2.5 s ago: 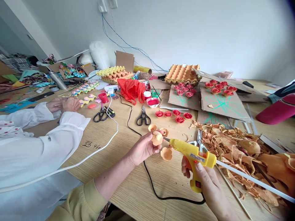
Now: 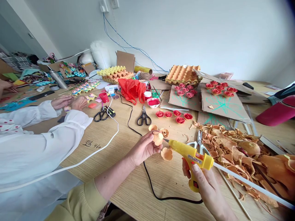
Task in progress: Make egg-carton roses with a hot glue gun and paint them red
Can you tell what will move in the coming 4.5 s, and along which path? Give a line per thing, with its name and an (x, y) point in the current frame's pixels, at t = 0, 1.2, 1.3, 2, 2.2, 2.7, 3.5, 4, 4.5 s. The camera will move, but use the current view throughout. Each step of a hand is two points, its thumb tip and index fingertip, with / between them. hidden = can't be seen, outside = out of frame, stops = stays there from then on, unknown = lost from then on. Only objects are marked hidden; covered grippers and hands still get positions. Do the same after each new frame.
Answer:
yellow hot glue gun: (192, 156) (199, 150) (198, 151) (202, 148) (198, 149) (194, 150) (192, 150) (191, 149) (189, 150)
long white glue stick: (253, 185) (254, 203) (252, 206) (250, 202) (249, 204) (238, 207) (235, 208) (231, 208) (220, 209)
orange egg-carton petal cup: (158, 139) (167, 150) (167, 151) (180, 156) (178, 158) (174, 160) stops
orange egg-carton petal cup: (166, 154) hidden hidden (167, 154) (167, 154) (168, 156) (169, 159) stops
left hand: (155, 135)/(160, 134) (170, 158)/(172, 145) (171, 159)/(174, 146) (172, 168)/(170, 149) (171, 164)/(171, 151) (170, 164)/(175, 150) (173, 167)/(176, 152) (175, 167)/(177, 152) (176, 171)/(178, 153)
right hand: (191, 163)/(185, 174) (184, 156)/(187, 156) (181, 157)/(184, 157) (184, 153)/(189, 152) (181, 153)/(186, 153) (179, 156)/(184, 153) (177, 156)/(181, 154) (177, 156)/(181, 154) (178, 156)/(183, 156)

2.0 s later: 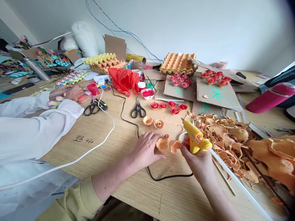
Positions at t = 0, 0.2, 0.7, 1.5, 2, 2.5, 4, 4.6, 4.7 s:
yellow hot glue gun: (195, 137) (192, 138) (188, 139) (186, 139) (186, 139) (184, 140) stops
long white glue stick: (237, 182) (236, 185) (226, 187) (224, 189) (220, 189) (211, 191) (218, 189) stops
orange egg-carton petal cup: (175, 146) (173, 148) (169, 150) (167, 150) (167, 150) (168, 150) (162, 148) stops
left hand: (166, 157)/(165, 140) (166, 154)/(166, 142) (164, 154)/(170, 140) (168, 157)/(171, 142) (169, 157)/(172, 143) (170, 160)/(173, 143) (164, 147)/(169, 146) (162, 147)/(166, 148) (163, 148)/(167, 147)
right hand: (179, 142)/(183, 142) (176, 143)/(180, 143) (173, 146)/(178, 143) (172, 146)/(176, 144) (172, 146)/(176, 144) (173, 146)/(177, 146) (168, 146)/(172, 147) stops

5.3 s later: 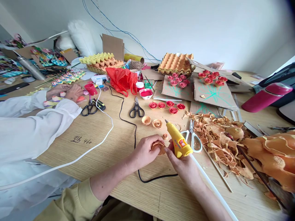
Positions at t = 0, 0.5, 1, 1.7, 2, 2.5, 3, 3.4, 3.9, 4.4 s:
yellow hot glue gun: (178, 141) (178, 141) (178, 140) (182, 140) (183, 141) (173, 149) (160, 131) stops
long white glue stick: (213, 187) (213, 187) (213, 184) (232, 166) (232, 171) (228, 184) (213, 152) (215, 154) (219, 156) (219, 158)
orange egg-carton petal cup: (159, 147) (158, 146) (158, 146) (155, 141) stops
orange egg-carton petal cup: (158, 147) (157, 147) (157, 147) (155, 142) stops
left hand: (159, 146)/(165, 147) (158, 147)/(163, 145) (156, 146)/(163, 145) (152, 139)/(157, 136) (161, 147)/(163, 148) (177, 167)/(177, 163) (166, 147)/(164, 147) (167, 147)/(165, 148) (166, 148)/(163, 151) (167, 148)/(161, 153)
right hand: (165, 147)/(167, 146) (165, 148)/(168, 146) (165, 147)/(168, 146) (175, 145)/(169, 147) (180, 146)/(169, 147) (169, 157)/(160, 148) (196, 146)/(195, 144) (192, 147)/(194, 145) (193, 148)/(195, 146) (192, 149)/(196, 148)

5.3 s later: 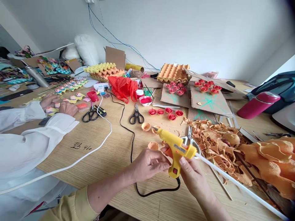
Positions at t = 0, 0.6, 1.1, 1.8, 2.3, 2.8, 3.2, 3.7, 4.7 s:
yellow hot glue gun: (177, 148) (195, 139) (192, 138) (193, 139) (193, 140) (192, 140) (192, 139) (193, 139) (199, 140)
long white glue stick: (240, 184) (253, 172) (243, 167) (239, 164) (242, 166) (244, 167) (241, 166) (239, 165) (259, 174)
left hand: (171, 164)/(168, 168) (156, 155)/(160, 142) (158, 153)/(159, 141) (160, 151)/(160, 141) (161, 152)/(160, 140) (160, 149)/(160, 145) (160, 151)/(160, 145) (160, 153)/(161, 146) (168, 147)/(168, 142)
right hand: (180, 156)/(169, 150) (200, 146)/(181, 140) (197, 146)/(181, 138) (197, 148)/(180, 142) (198, 146)/(181, 141) (196, 147)/(181, 140) (196, 147)/(181, 141) (196, 148)/(181, 142) (203, 147)/(186, 139)

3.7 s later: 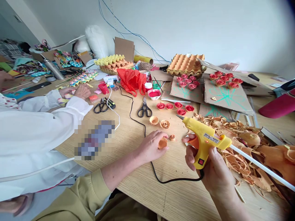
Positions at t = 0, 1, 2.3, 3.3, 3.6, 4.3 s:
yellow hot glue gun: (206, 136) (213, 136) (200, 144) (206, 138) (211, 137) (206, 137)
long white glue stick: (263, 168) (290, 179) (252, 170) (255, 188) (262, 188) (265, 189)
orange egg-carton petal cup: (163, 144) hidden (160, 139) stops
small rolled egg-carton bud: (172, 138) (173, 138) (161, 124) (178, 144) (179, 144) (177, 139)
left hand: (167, 147)/(168, 141) (176, 142)/(176, 137) (162, 124)/(160, 123) (179, 145)/(178, 142) (178, 144)/(178, 141) (177, 139)/(175, 137)
right hand: (210, 145)/(192, 138) (219, 144)/(198, 135) (200, 151)/(184, 149) (183, 145)/(188, 141) (188, 142)/(192, 141) (189, 140)/(190, 142)

